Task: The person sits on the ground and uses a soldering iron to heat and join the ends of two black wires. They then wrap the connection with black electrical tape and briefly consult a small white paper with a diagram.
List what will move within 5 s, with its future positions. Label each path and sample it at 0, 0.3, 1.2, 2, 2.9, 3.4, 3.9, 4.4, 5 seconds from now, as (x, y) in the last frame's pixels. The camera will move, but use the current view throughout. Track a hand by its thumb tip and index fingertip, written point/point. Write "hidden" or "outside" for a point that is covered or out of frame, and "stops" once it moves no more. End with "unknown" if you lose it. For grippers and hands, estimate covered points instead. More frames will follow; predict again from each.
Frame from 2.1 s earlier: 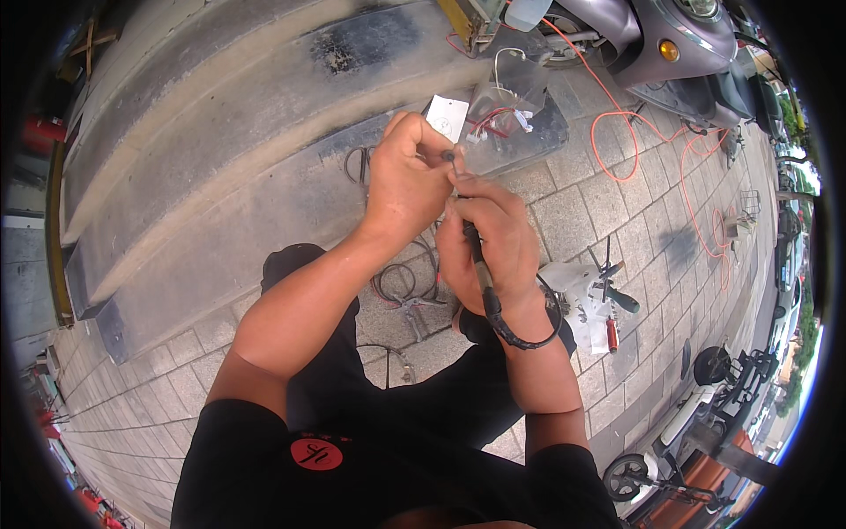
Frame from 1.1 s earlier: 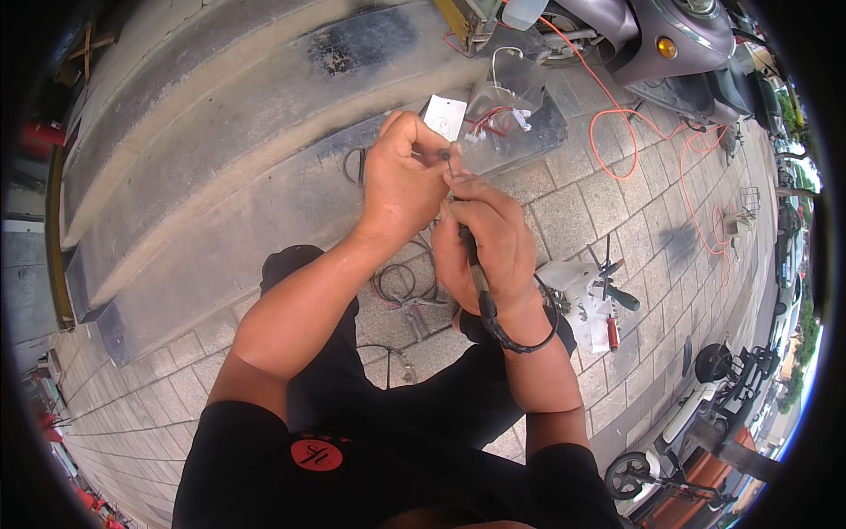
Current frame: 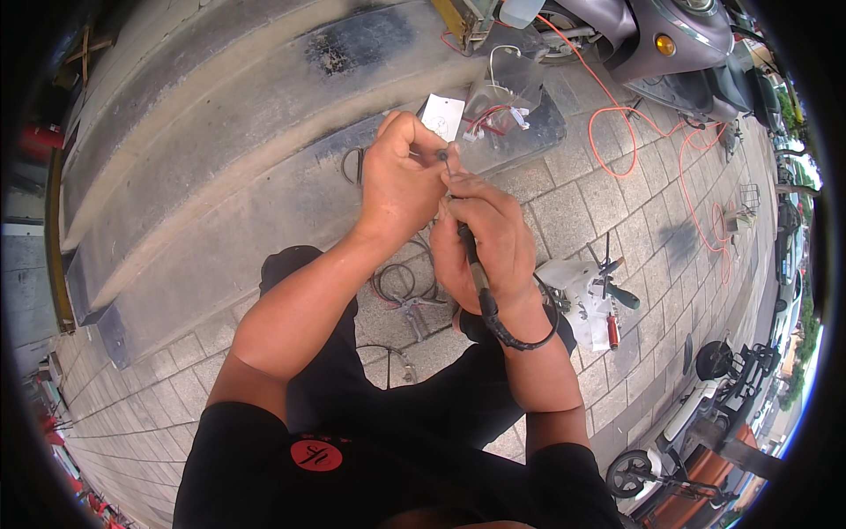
black pen-shaped probe with metal tip and cord: (473, 261) (474, 260) (577, 219) (553, 245) (608, 224) (554, 281) (512, 285) (500, 289) (495, 285)
black cable with round connector: (442, 155) (441, 156) (416, 216) (422, 174) (446, 165) (466, 178) (459, 180) stops
left hand: (457, 146)/(431, 154) (456, 148)/(431, 155) (414, 229)/(428, 210) (423, 187)/(426, 164) (452, 176)/(449, 153) (466, 188)/(475, 166) (454, 186)/(465, 167) (451, 187)/(464, 169) (446, 186)/(462, 169)
right hand: (439, 213)/(456, 198) (441, 218)/(456, 199) (531, 204)/(528, 191) (507, 213)/(524, 196) (573, 187)/(571, 170) (498, 237)/(516, 220) (474, 241)/(490, 219) (465, 254)/(486, 221) (470, 252)/(483, 214)

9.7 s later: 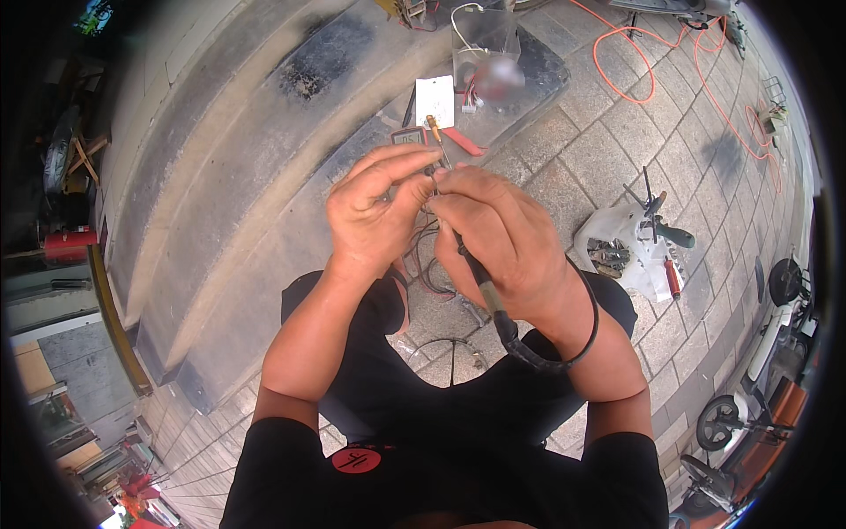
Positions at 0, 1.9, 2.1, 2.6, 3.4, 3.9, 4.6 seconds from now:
black pen-shaped probe with metal tip and cord: (477, 270) (476, 272) (476, 272) (476, 273) (477, 272) (494, 258) (528, 226)
right hand: (447, 243)/(441, 194) (442, 246)/(442, 199) (443, 244)/(443, 199) (443, 247)/(443, 200) (444, 247)/(444, 200) (456, 230)/(450, 194) (464, 199)/(461, 175)

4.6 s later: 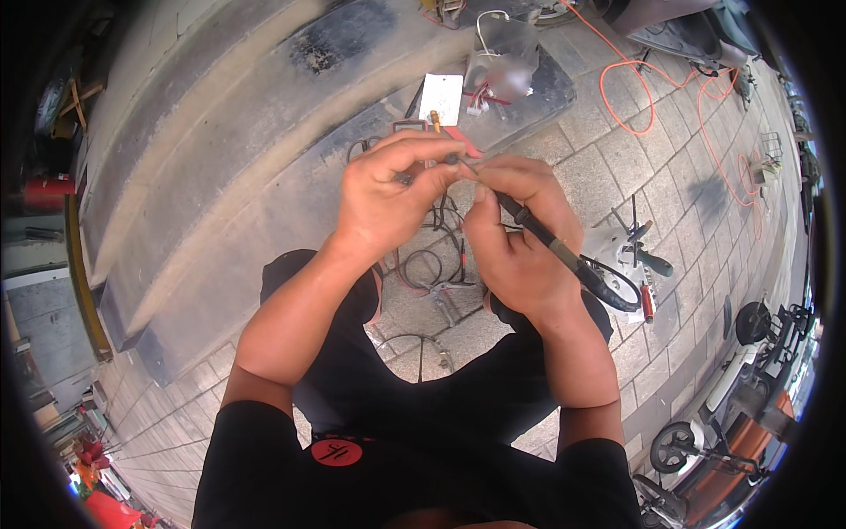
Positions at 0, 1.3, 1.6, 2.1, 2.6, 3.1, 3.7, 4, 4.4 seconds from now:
black pen-shaped probe with metal tip and cord: (541, 231) (502, 254) (494, 258) (485, 261) (484, 264) (496, 246) (601, 151) (510, 148) (483, 156)
black cable with round connector: (451, 160) (448, 160) (448, 160) (446, 160) (446, 160) (446, 159) (443, 141) (412, 118) (412, 117)
left hand: (455, 173)/(462, 150) (442, 172)/(455, 147) (440, 171)/(455, 148) (439, 170)/(451, 148) (435, 169)/(449, 148) (437, 167)/(450, 148) (453, 159)/(452, 133) (414, 127)/(429, 105) (410, 129)/(427, 102)
right hand: (480, 196)/(487, 172) (465, 218)/(471, 184) (468, 231)/(469, 185) (459, 236)/(463, 187) (459, 231)/(461, 189) (466, 220)/(465, 180) (558, 138)/(548, 123) (483, 157)/(464, 150) (454, 167)/(438, 164)

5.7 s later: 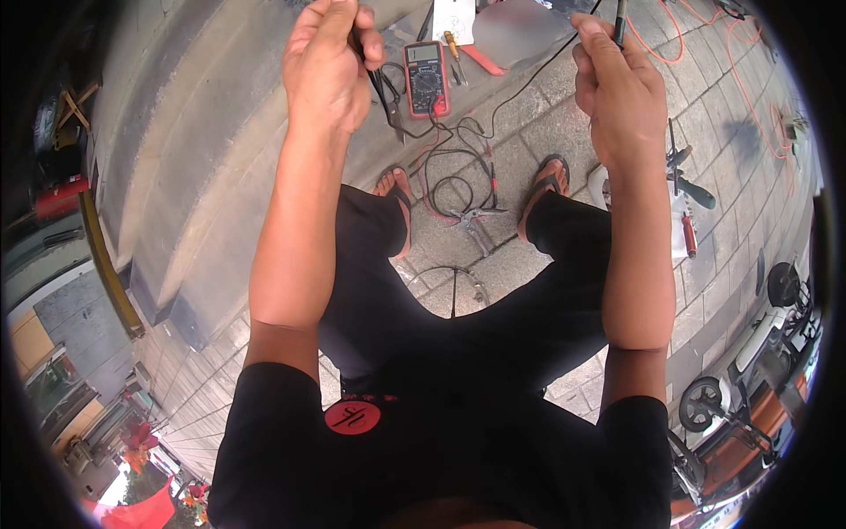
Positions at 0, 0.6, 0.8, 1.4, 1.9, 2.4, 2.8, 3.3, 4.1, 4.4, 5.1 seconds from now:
black pen-shaped probe with metal tip and cord: (619, 33) (565, 30) (543, 27) (571, 26) (572, 27) (561, 30) (565, 29) (559, 31) (549, 43) (547, 46) (542, 45)
black cable with round connector: (357, 42) (446, 8) (466, 35) (527, 37) (527, 40) (512, 38) (515, 37) (511, 40) (494, 58) (492, 61) (489, 63)
left hand: outside/(358, 1) (445, 37)/(441, 27) (463, 59)/(462, 45) (493, 83)/(493, 59) (487, 71)/(489, 56) (483, 72)/(480, 54) (487, 76)/(482, 64) (484, 82)/(477, 72) (479, 69)/(480, 49) stops
right hand: (587, 26)/(569, 21) (538, 32)/(512, 34) (519, 35)/(490, 32) (550, 22)/(523, 25) (551, 28)/(520, 20) (535, 37)/(506, 23) (538, 37)/(510, 23) (531, 40)/(507, 26) (512, 59)/(487, 39) (508, 62)/(484, 43) (508, 61)/(482, 48)

